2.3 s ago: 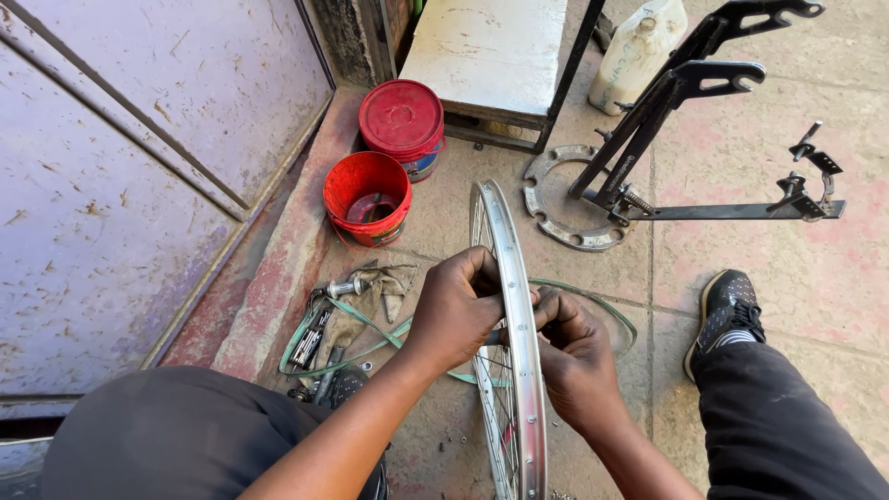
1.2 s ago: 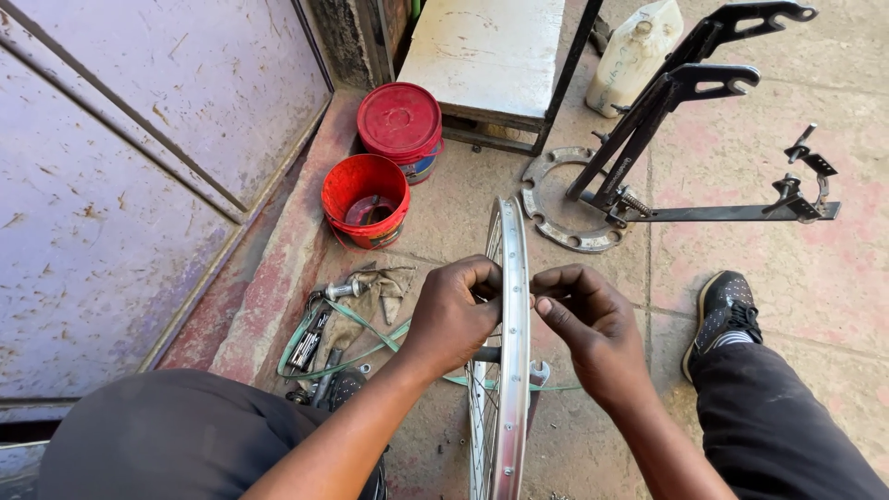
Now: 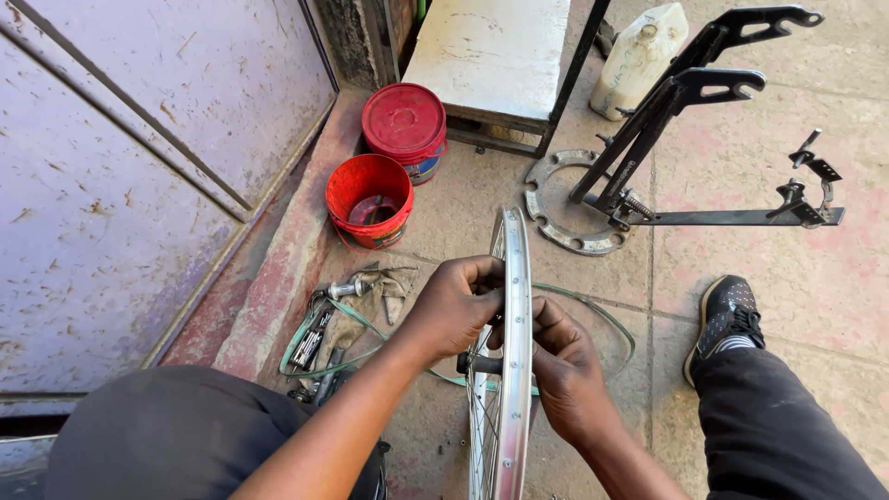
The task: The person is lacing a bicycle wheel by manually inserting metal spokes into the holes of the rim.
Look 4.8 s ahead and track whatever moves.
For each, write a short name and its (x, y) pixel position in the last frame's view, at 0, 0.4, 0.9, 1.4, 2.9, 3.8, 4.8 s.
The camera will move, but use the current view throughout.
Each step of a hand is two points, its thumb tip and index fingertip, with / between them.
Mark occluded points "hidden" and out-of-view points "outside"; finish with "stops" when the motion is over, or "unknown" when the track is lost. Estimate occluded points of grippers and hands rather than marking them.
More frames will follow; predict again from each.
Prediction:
left hand: (519, 303)/(522, 290) (508, 301)/(511, 303) (511, 306)/(515, 304) (504, 306)/(506, 299) (523, 292)/(522, 270) (515, 303)/(518, 284) (540, 311)/(517, 303)
right hand: (508, 337)/(503, 317) (516, 332)/(515, 323) (515, 336)/(523, 321) (515, 343)/(503, 329) (542, 318)/(531, 309) (522, 348)/(503, 324) (532, 336)/(507, 325)

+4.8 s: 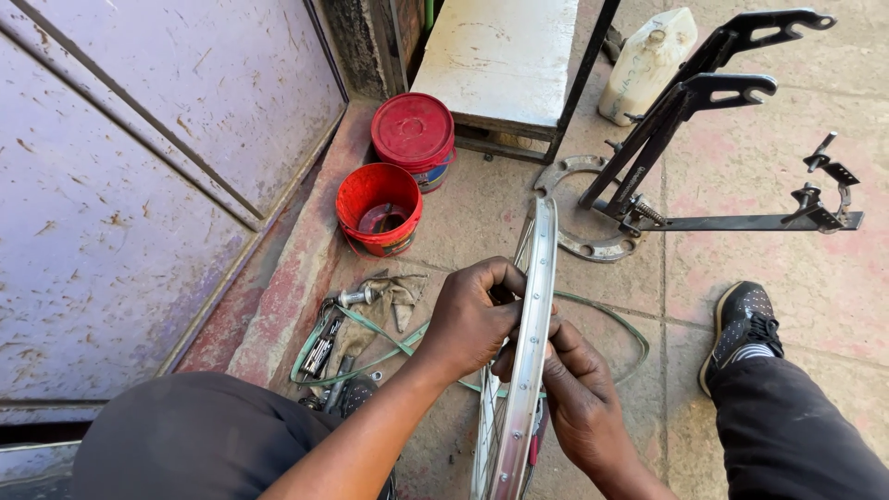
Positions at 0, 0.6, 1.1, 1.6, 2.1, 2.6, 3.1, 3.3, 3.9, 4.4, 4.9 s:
left hand: (548, 321)/(525, 313) (518, 305)/(527, 300) (545, 326)/(530, 297) (524, 307)/(530, 289) (543, 320)/(537, 309) (555, 349)/(545, 312) (536, 309)/(539, 303) (534, 311)/(529, 312) (524, 314)/(533, 299) (533, 310)/(524, 309) (537, 316)/(537, 308)
right hand: (542, 346)/(516, 335) (532, 345)/(524, 330) (537, 349)/(511, 340) (539, 342)/(525, 335) (538, 344)/(536, 319) (548, 339)/(556, 313) (538, 342)/(537, 328) (538, 339)/(520, 328) (533, 348)/(533, 334) (531, 363)/(521, 340) (530, 354)/(532, 339)

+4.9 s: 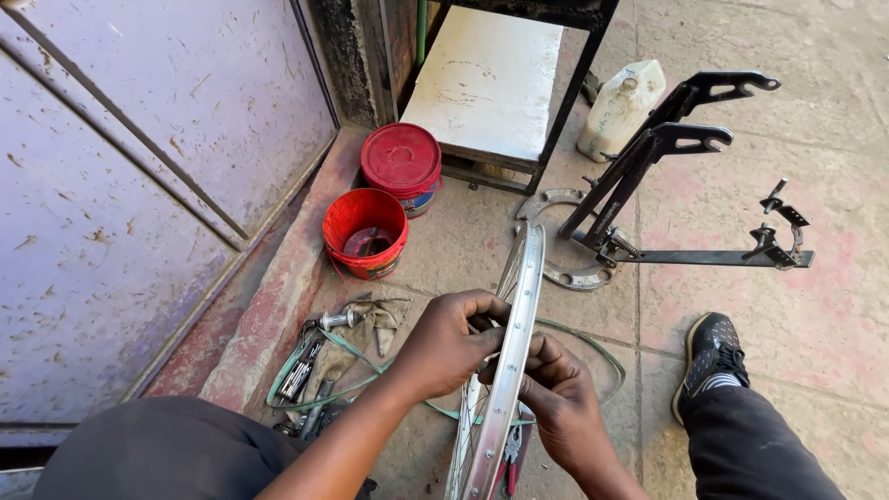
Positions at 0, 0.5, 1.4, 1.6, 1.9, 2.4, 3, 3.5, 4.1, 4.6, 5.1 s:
left hand: (514, 339)/(513, 332) (504, 340)/(503, 330) (506, 326)/(511, 314) (509, 326)/(513, 320) (516, 334)/(514, 331) (506, 331)/(505, 317) (500, 328)/(505, 318) (501, 330)/(507, 321) (503, 327)/(507, 311) (507, 331)/(490, 330) (502, 338)/(512, 321)
right hand: (506, 376)/(508, 362) (507, 375)/(499, 362) (510, 379)/(511, 371) (508, 369)/(506, 356) (509, 372)/(503, 360) (500, 383)/(489, 358) (504, 366)/(492, 350) (507, 366)/(490, 351) (506, 374)/(506, 342) (504, 375)/(495, 360) (505, 381)/(507, 372)

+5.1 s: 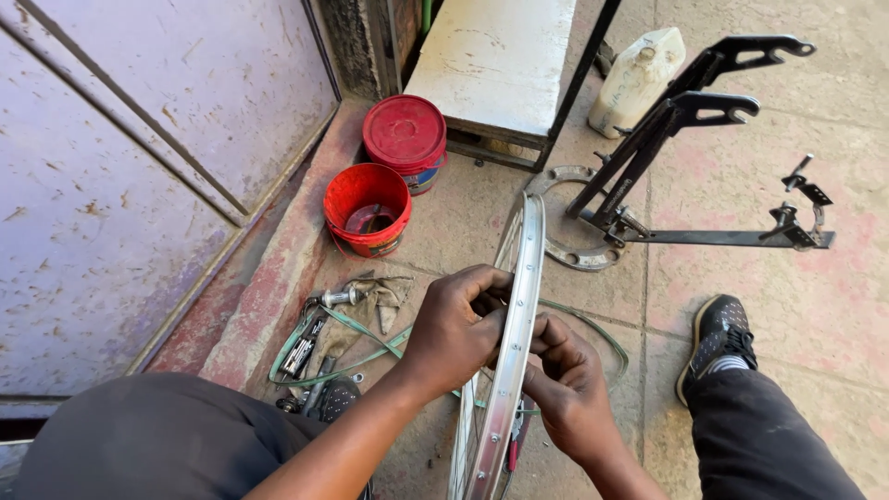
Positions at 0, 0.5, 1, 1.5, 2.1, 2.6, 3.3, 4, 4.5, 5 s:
left hand: (510, 316)/(521, 298) (511, 316)/(518, 308) (518, 322)/(516, 316) (512, 306)/(514, 307) (507, 319)/(514, 310) (501, 311)/(505, 311) (513, 322)/(516, 315) (517, 316)/(504, 310) (509, 316)/(508, 308) (513, 310)/(513, 305)
right hand: (511, 360)/(513, 351) (536, 322)/(531, 297) (534, 333)/(537, 318) (517, 341)/(502, 322) (501, 355)/(500, 345) (509, 349)/(491, 331) (505, 356)/(504, 340) (509, 349)/(499, 339) (504, 357)/(496, 339) (519, 345)/(496, 331)

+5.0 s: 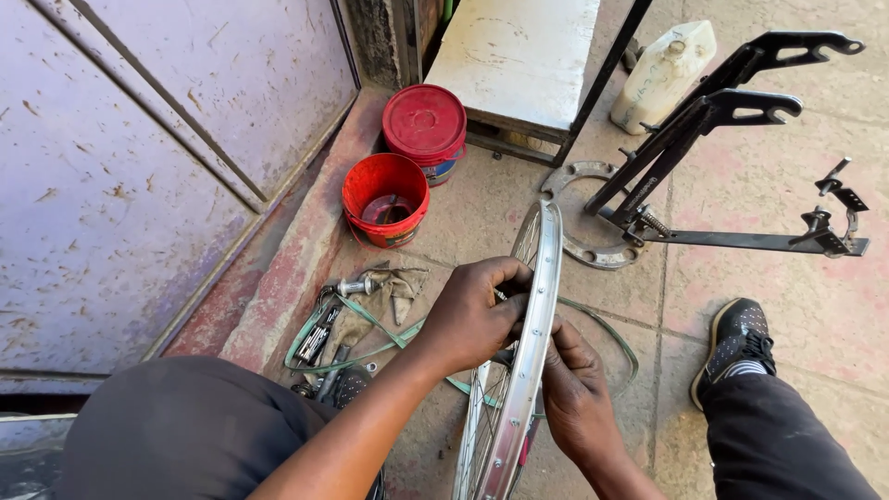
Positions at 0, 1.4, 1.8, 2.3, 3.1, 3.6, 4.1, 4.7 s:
left hand: (533, 306)/(533, 301) (511, 307)/(524, 286) (528, 298)/(531, 297) (523, 310)/(524, 300) (535, 303)/(524, 298) (529, 300)/(532, 291) (527, 292)/(528, 284) (525, 292)/(525, 290)
right hand: (537, 341)/(514, 326) (554, 329)/(552, 317) (534, 336)/(516, 305) (525, 346)/(521, 328) (531, 343)/(535, 329) (536, 333)/(515, 312) (536, 329)/(525, 310) (533, 335)/(530, 316)

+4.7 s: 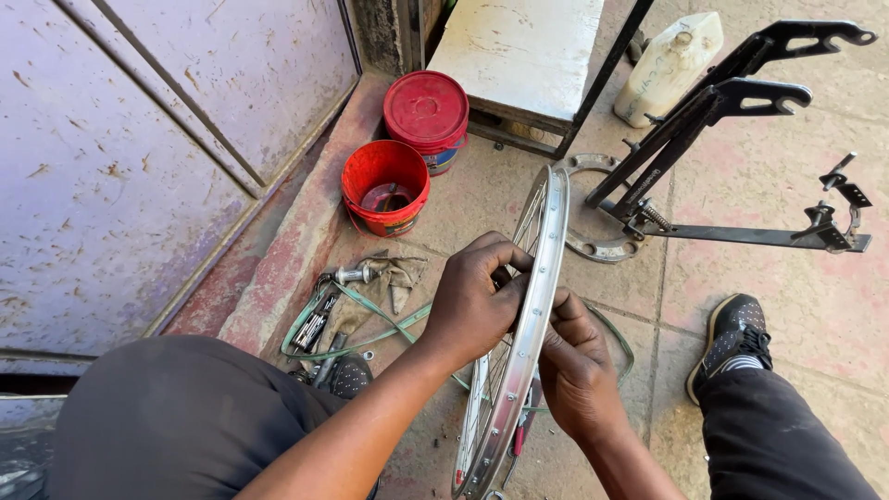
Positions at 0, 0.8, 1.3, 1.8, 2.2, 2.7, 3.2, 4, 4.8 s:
silver spoked bicycle wheel: (520, 331) (519, 345) (515, 363) (513, 368) (514, 362) (508, 362) (511, 355) (516, 369) (512, 371)
left hand: (527, 282)/(528, 279) (526, 296)/(529, 282) (522, 322)/(522, 308) (513, 348)/(519, 333) (511, 340)/(519, 307) (500, 333)/(507, 324) (516, 327)/(510, 320) (490, 318)/(512, 296) (530, 316)/(529, 311)
right hand: (534, 325)/(531, 306) (539, 341)/(535, 307) (529, 371)/(513, 346) (515, 400)/(500, 358) (533, 393)/(510, 354) (518, 371)/(508, 364) (522, 366)/(518, 350) (535, 342)/(528, 332) (530, 354)/(515, 331)

